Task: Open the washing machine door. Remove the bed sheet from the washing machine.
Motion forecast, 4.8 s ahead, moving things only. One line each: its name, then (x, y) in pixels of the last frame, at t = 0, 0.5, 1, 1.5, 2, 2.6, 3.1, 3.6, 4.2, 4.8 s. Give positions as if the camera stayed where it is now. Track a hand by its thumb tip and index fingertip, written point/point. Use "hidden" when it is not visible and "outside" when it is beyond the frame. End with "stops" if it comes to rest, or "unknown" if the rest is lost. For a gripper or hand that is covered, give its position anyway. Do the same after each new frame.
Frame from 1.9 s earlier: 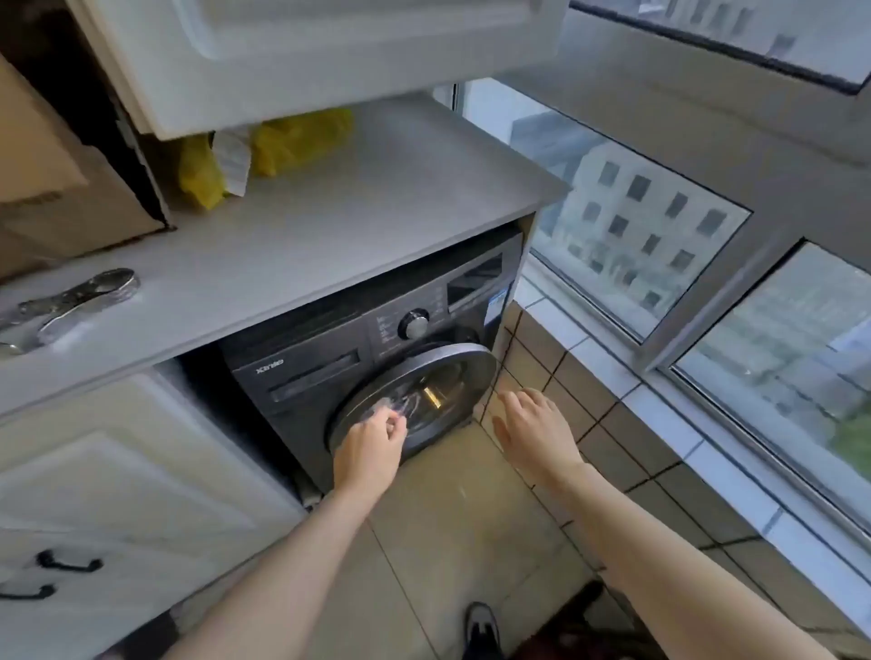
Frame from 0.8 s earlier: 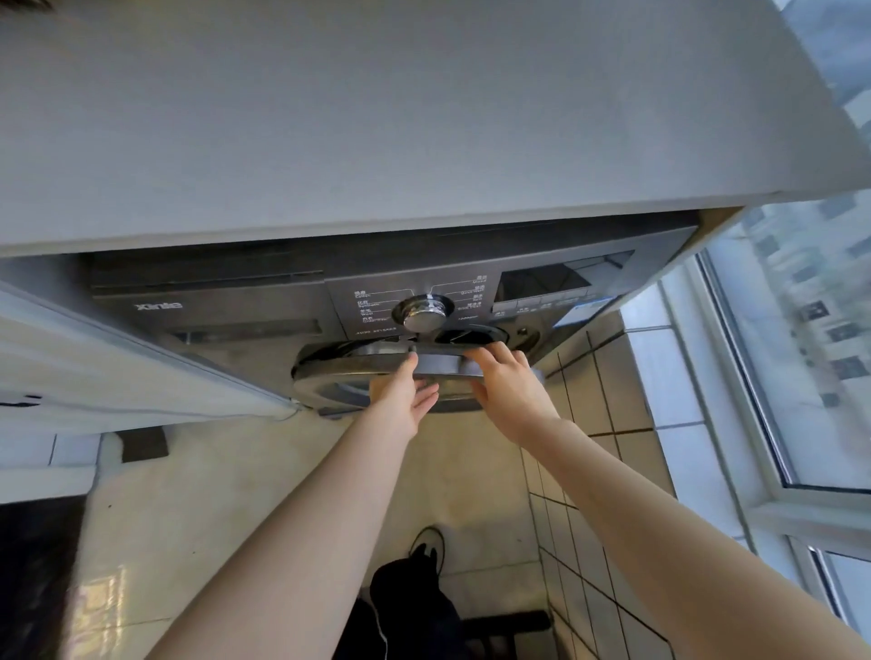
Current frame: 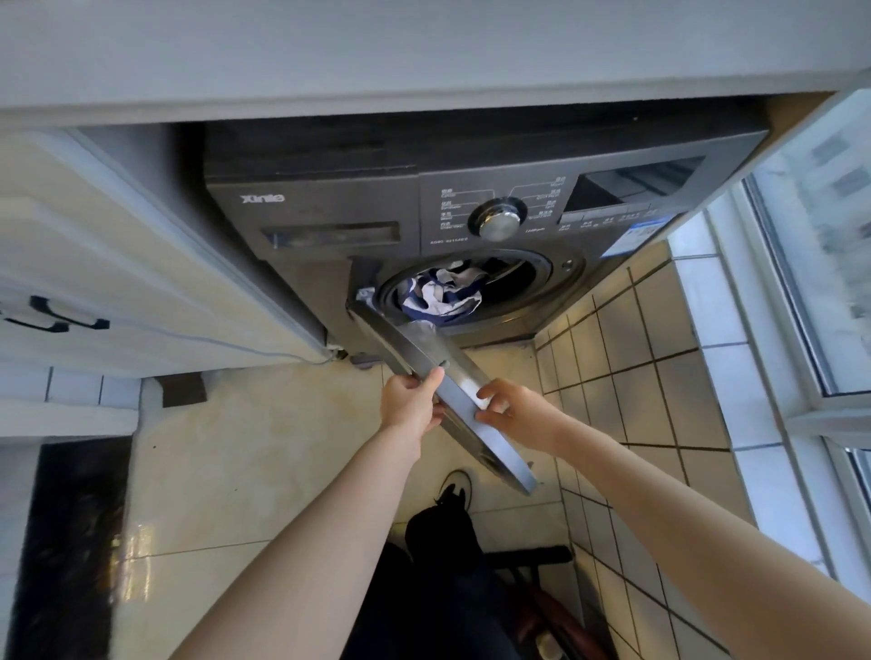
round washing machine door: (438, 388) (380, 432) (318, 416) (303, 399) (261, 400) stops
pink bed sheet with navy trim: (441, 293) (441, 293) (441, 293) (441, 293) (441, 293) (441, 293) (440, 269) (443, 295) (435, 305) (442, 305)
left hand: (439, 370)/(432, 381) (349, 422)/(342, 421) (257, 425)/(257, 412) (210, 407)/(216, 391) (344, 376)/(356, 349) (416, 315)/(428, 286) (419, 309)/(424, 294) (424, 355)/(426, 360) (418, 368)/(424, 361) (426, 359)/(430, 329)
right hand: (474, 413)/(477, 398) (351, 480)/(395, 431) (240, 467)/(300, 439) (261, 460)/(287, 427) (420, 420)/(430, 384) (476, 322)/(477, 287) (454, 311)/(448, 289) (464, 341)/(459, 330) (447, 338)/(458, 300) (458, 352)/(456, 353)

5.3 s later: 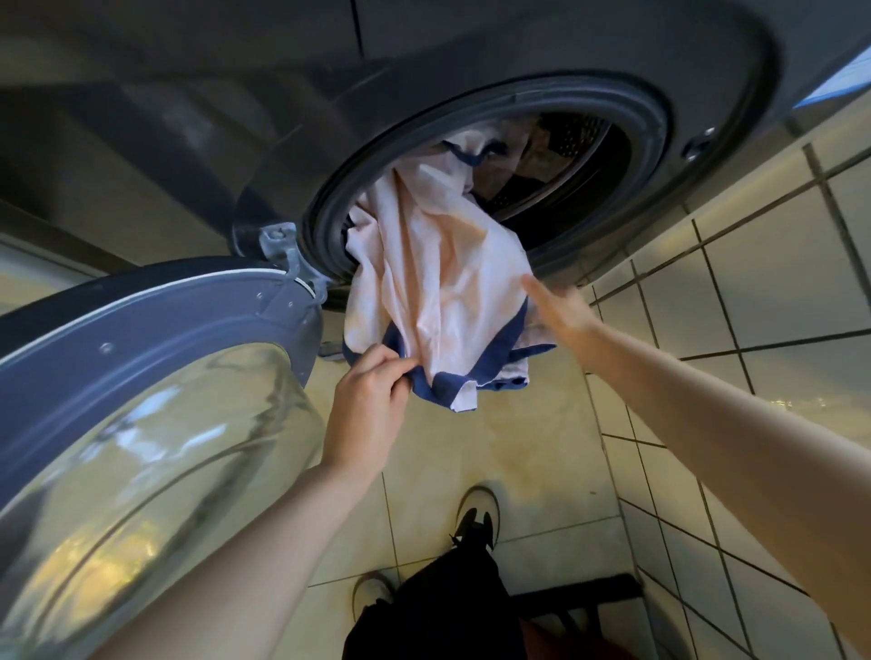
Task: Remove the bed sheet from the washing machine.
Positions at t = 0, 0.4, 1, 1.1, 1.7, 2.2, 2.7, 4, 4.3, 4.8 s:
pink bed sheet with navy trim: (438, 272) (424, 264) (432, 298) (431, 307) (458, 326) (433, 358) (401, 398) (383, 482) (365, 514) (308, 612)
left hand: (397, 378)/(415, 364) (424, 392)/(439, 370) (370, 313)/(399, 351) (389, 307)/(436, 344) (459, 324)/(482, 357) (453, 438)/(435, 418) (408, 571)/(382, 474) (439, 554)/(437, 526) (406, 623)/(399, 584) outside
right hand: (522, 266)/(533, 299) (390, 270)/(413, 313) (439, 370)/(443, 316) (427, 384)/(432, 335) (536, 465)/(519, 435) (511, 367)/(498, 408) (319, 415)/(406, 403) (385, 651)/(410, 622) (433, 629)/(427, 502) (367, 601)/(208, 570)

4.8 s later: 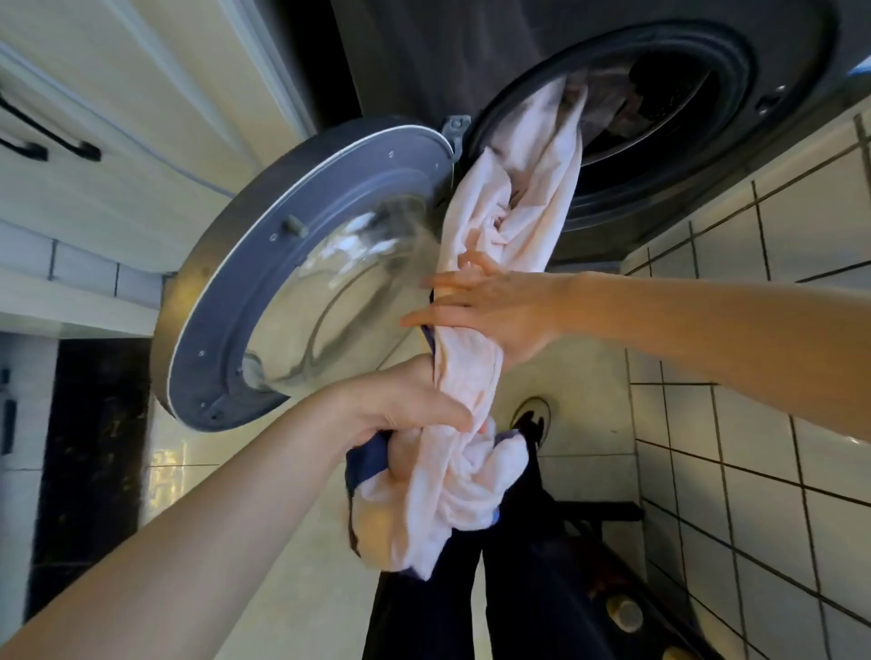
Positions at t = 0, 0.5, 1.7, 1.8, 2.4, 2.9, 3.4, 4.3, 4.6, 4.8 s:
pink bed sheet with navy trim: (474, 333) (479, 330) (492, 266) (493, 265) (474, 300) (481, 309) (492, 304) (507, 255) (505, 255) (500, 261)
left hand: (470, 427)/(490, 393) (428, 422)/(434, 395) (489, 377)/(464, 329) (465, 377)/(460, 341) (401, 366)/(405, 357) (395, 359)/(392, 343) (424, 354)/(404, 291) (544, 323)/(487, 199) (525, 295)/(496, 256) (494, 303)/(483, 279)
right hand: (487, 365)/(406, 313) (503, 368)/(474, 359) (508, 336)/(506, 291) (508, 352)/(493, 279) (492, 368)/(428, 320) (544, 401)/(480, 324) (561, 317)/(522, 294) (553, 292)/(516, 253) (540, 312)/(540, 251) (520, 313)/(508, 249)

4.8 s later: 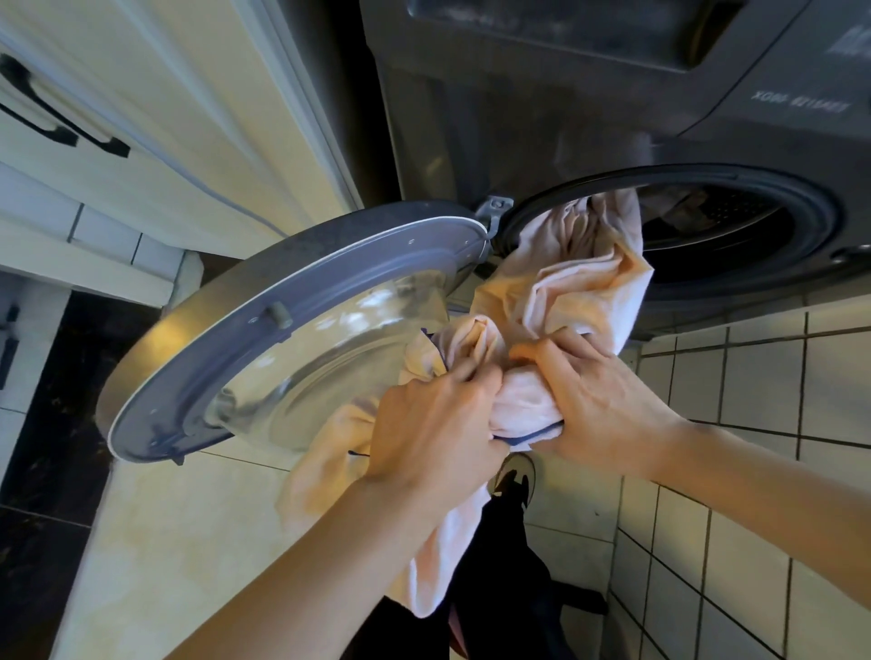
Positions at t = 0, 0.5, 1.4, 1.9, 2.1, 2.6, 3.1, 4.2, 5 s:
pink bed sheet with navy trim: (506, 381) (468, 389) (472, 408) (480, 398) (475, 389) (472, 429) (461, 390) (472, 400) (434, 401)
left hand: (488, 430)/(480, 406) (417, 467)/(404, 444) (397, 476)/(364, 463) (408, 443)/(389, 384) (404, 433)/(370, 425) (390, 471)/(378, 394) (419, 424)/(387, 436) (448, 395)/(423, 402) (394, 417)/(369, 427)
right hand: (515, 440)/(519, 364) (502, 440)/(446, 362) (543, 398)/(526, 374) (561, 360)/(549, 340) (550, 366)/(537, 312) (598, 428)/(517, 413) (533, 403)/(499, 330) (468, 468)/(452, 365) (511, 371)/(437, 290)

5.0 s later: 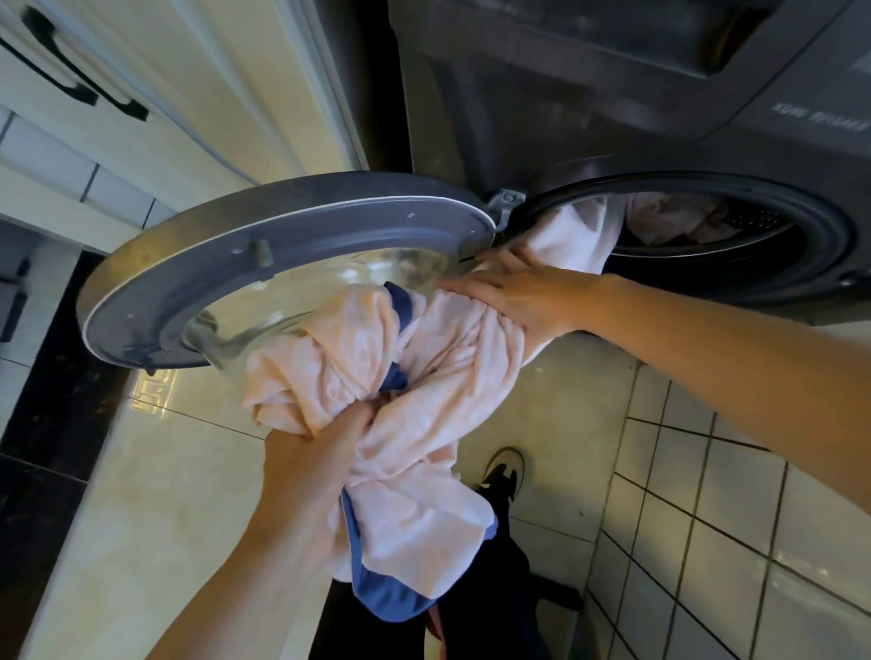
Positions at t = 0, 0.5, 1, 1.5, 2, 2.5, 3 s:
pink bed sheet with navy trim: (429, 388) (416, 390) (459, 393) (471, 395) (455, 414) (453, 393) (440, 407)
left hand: (387, 399)/(362, 407) (342, 396)/(325, 413) (423, 398)/(395, 378) (444, 358)/(410, 375) (458, 370)/(453, 388) (436, 392)/(406, 380) (370, 416)/(342, 396)
right hand: (508, 366)/(442, 279) (518, 338)/(500, 302) (576, 385)/(529, 302) (501, 446)/(479, 387) (431, 441)/(448, 370) (445, 459)/(436, 432) (530, 377)/(477, 290)

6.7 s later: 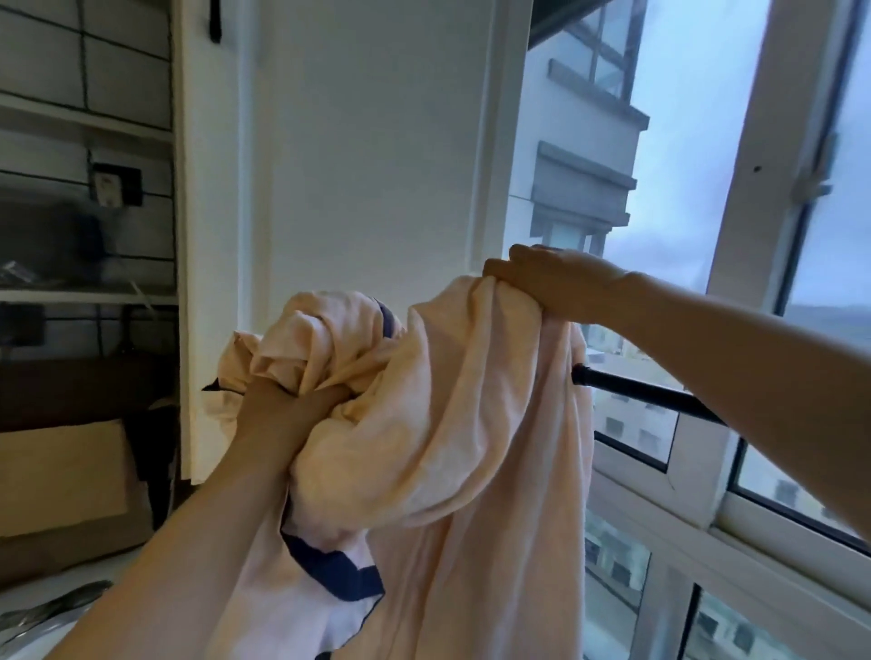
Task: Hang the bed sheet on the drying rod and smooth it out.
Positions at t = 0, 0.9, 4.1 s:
pink bed sheet with navy trim: (429, 456) (587, 437) outside
left hand: (362, 386)/(337, 385) (494, 338)/(468, 353) (807, 578)/(825, 552)
right hand: (520, 287)/(487, 268) (768, 313)/(758, 269) outside

